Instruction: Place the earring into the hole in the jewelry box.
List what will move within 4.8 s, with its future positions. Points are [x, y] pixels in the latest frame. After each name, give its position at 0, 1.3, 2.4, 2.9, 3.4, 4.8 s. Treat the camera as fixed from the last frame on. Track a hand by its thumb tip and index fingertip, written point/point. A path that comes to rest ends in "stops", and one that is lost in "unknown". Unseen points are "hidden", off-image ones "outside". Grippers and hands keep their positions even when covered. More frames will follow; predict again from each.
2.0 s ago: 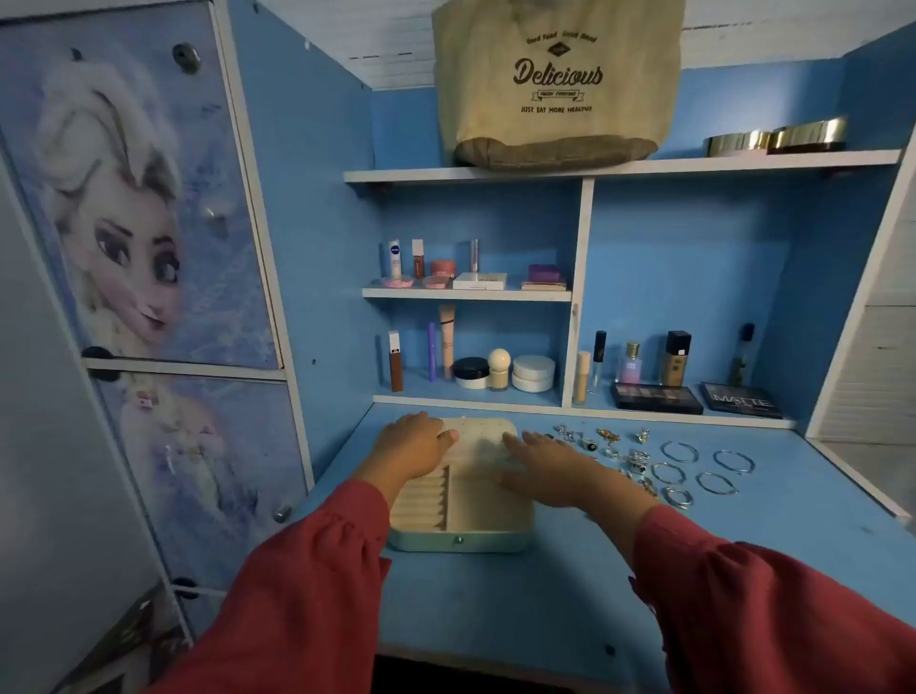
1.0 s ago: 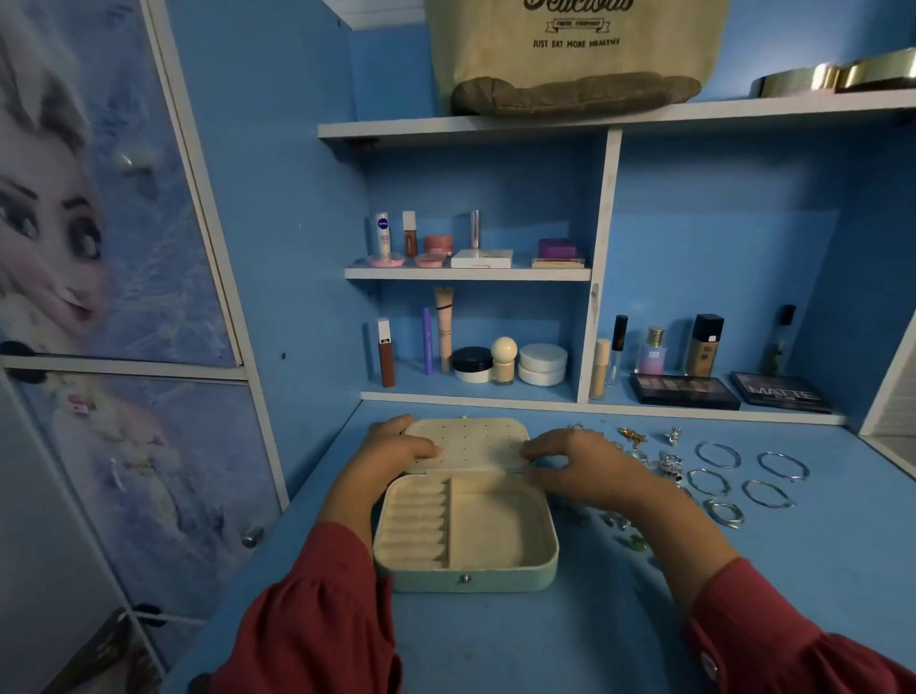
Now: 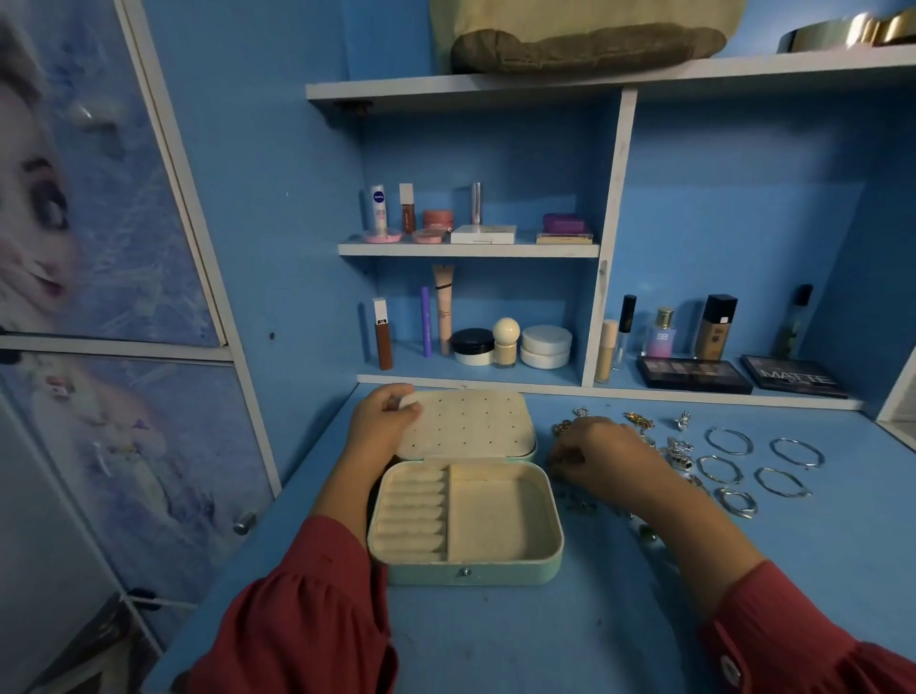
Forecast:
mint green jewelry box: [465, 498] [457, 489] [457, 490] [456, 489] [453, 486] [472, 474]
left hand: [416, 405]/[415, 388] [393, 381]/[403, 377] [394, 379]/[405, 373] [388, 378]/[396, 381] [387, 373]/[397, 377] [388, 408]/[397, 411]
right hand: [553, 462]/[540, 459] [416, 372]/[413, 377] [421, 370]/[418, 373] [417, 369]/[421, 350] [426, 369]/[411, 353] [522, 440]/[527, 432]

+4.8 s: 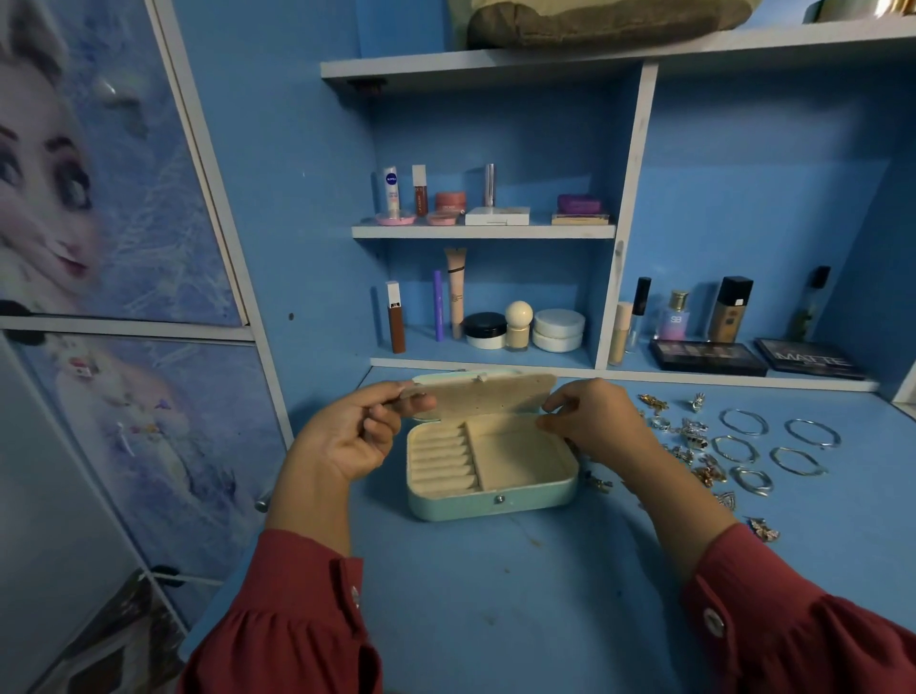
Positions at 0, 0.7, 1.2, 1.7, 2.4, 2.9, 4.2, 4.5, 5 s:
mint green jewelry box: [490, 452] [488, 455] [489, 457] [489, 457] [480, 466] [478, 470] [478, 472] [477, 471] [486, 466]
left hand: [406, 388]/[415, 390] [423, 449]/[420, 434] [423, 448]/[419, 435] [423, 448]/[421, 433] [426, 443]/[419, 433] stops
right hand: [538, 420]/[543, 412] [586, 485]/[574, 481] [588, 481]/[583, 482] [614, 438]/[601, 454] [456, 423]/[447, 404] [428, 434]/[423, 424] [424, 435]/[425, 427] [426, 434]/[429, 442] [426, 427]/[424, 428]

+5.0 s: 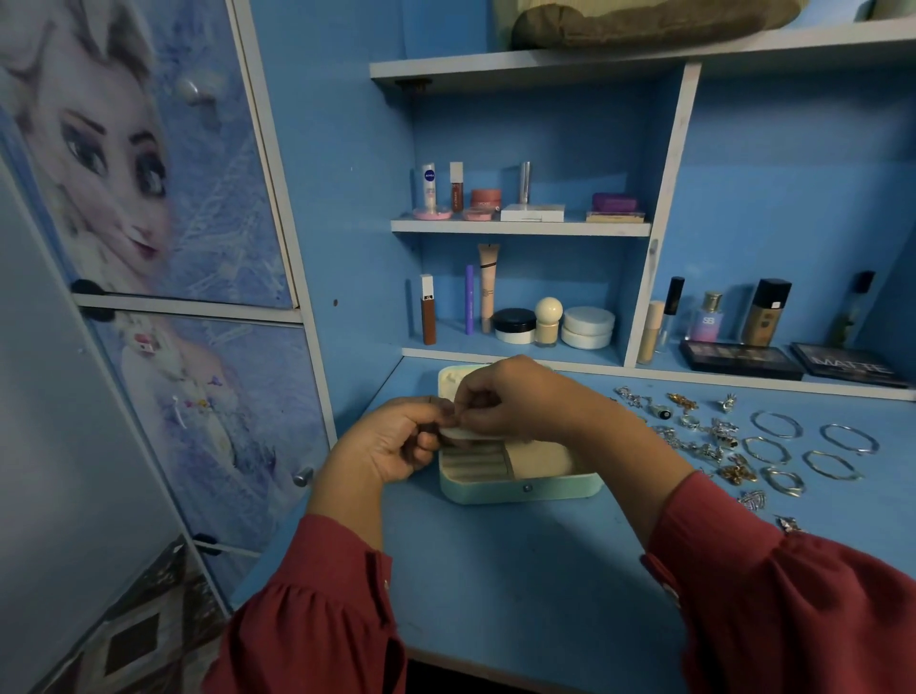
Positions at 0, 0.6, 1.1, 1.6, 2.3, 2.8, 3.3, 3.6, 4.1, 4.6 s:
mint green jewelry box: [515, 452] [514, 453] [516, 451] [514, 454] [518, 437] [515, 425] [513, 426] stops
left hand: [452, 425]/[453, 413] [450, 425]/[455, 410] [453, 422]/[459, 413] [447, 428]/[455, 419] [446, 366]/[456, 373] [442, 369]/[439, 356] [443, 368]/[438, 355] [440, 367]/[437, 358] [441, 366]/[441, 360] [442, 368]/[444, 362]
right hand: [460, 410]/[457, 412] [456, 413]/[463, 421] [458, 412]/[458, 416] [460, 419]/[461, 426] [599, 370]/[592, 379] [618, 431]/[614, 442] [529, 392]/[525, 392] [474, 366]/[470, 363] [462, 357]/[455, 355] [461, 353]/[464, 353]

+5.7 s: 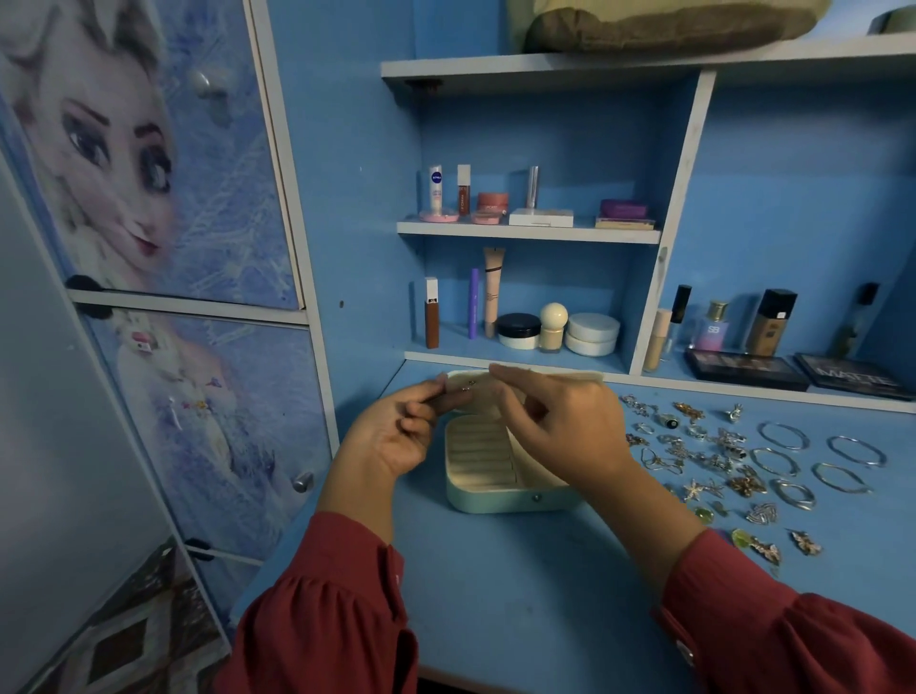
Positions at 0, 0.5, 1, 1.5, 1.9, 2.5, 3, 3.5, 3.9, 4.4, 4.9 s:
left hand: [440, 383]/[448, 383] [456, 418]/[459, 408] [460, 421]/[464, 416] stops
right hand: [503, 379]/[492, 366] [627, 395]/[621, 394] [636, 465]/[639, 464] [641, 468]/[645, 470] [625, 400]/[615, 394] [471, 405]/[464, 406] [469, 411]/[466, 411] [468, 415]/[468, 413] [477, 401]/[473, 405] [473, 414]/[475, 425] [478, 413]/[469, 413]

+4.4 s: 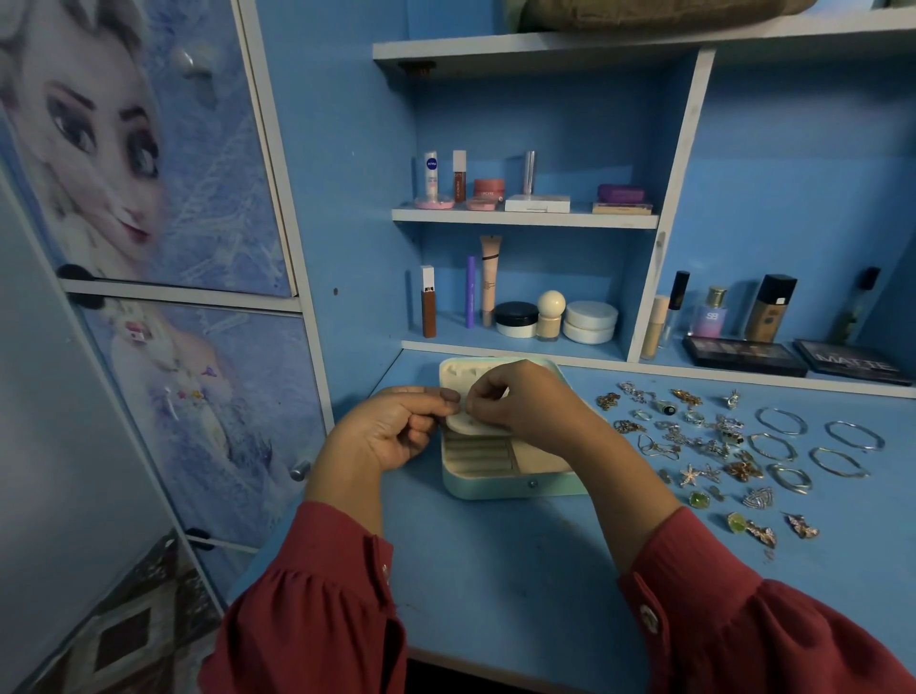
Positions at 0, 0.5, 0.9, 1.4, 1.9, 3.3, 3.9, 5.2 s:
mint green jewelry box: [512, 448] [513, 448] [515, 448] [514, 447] [525, 447] [532, 429] [528, 423] [520, 428]
left hand: [452, 414]/[456, 401] [456, 412]/[456, 400] [457, 416]/[462, 403] [455, 414]/[461, 401] [462, 410]/[467, 398] [455, 370]/[468, 366] [453, 370]/[461, 365] [452, 374]/[460, 377]
right hand: [468, 401]/[470, 412] [474, 400]/[464, 400] [467, 399]/[463, 403] [463, 398]/[462, 402] [478, 405]/[475, 411] [623, 400]/[622, 401] [625, 437]/[625, 443] [471, 370]/[468, 369]

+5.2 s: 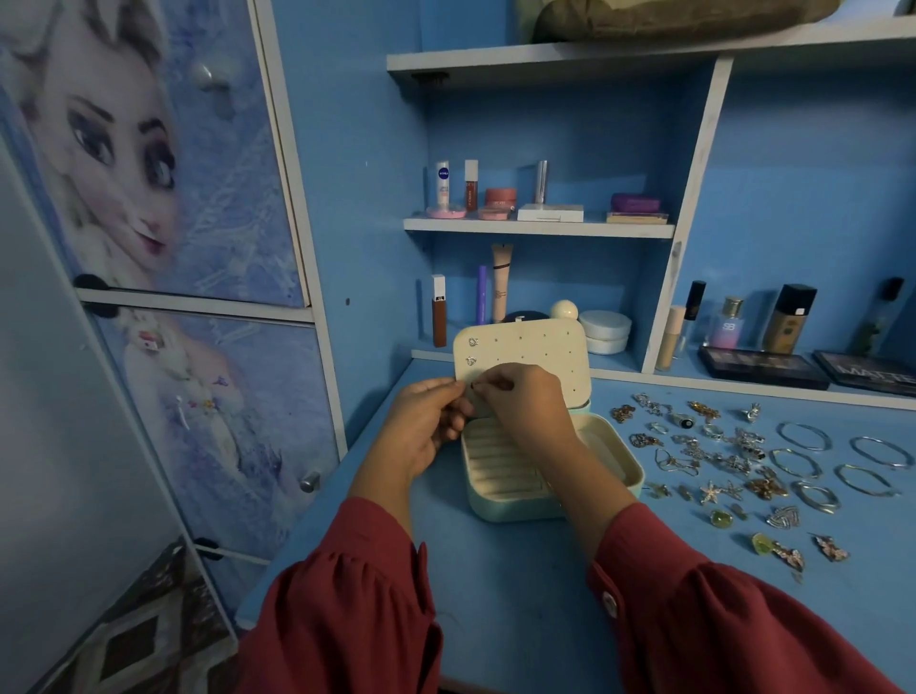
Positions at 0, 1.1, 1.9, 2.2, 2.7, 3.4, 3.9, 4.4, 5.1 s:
mint green jewelry box: [534, 441] [537, 445] [545, 451] [545, 449] [544, 446] [544, 447] [533, 457] stops
left hand: [464, 385]/[473, 388] [451, 377]/[462, 381] [460, 403]/[472, 399] [470, 405]/[476, 403] [469, 407]/[475, 407] [469, 415]/[475, 403] stops
right hand: [483, 381]/[480, 380] [496, 374]/[503, 328] [635, 368]/[628, 372] [647, 477]/[641, 470] [647, 480]/[649, 479] [603, 358]/[588, 373] [489, 389]/[486, 397] stops

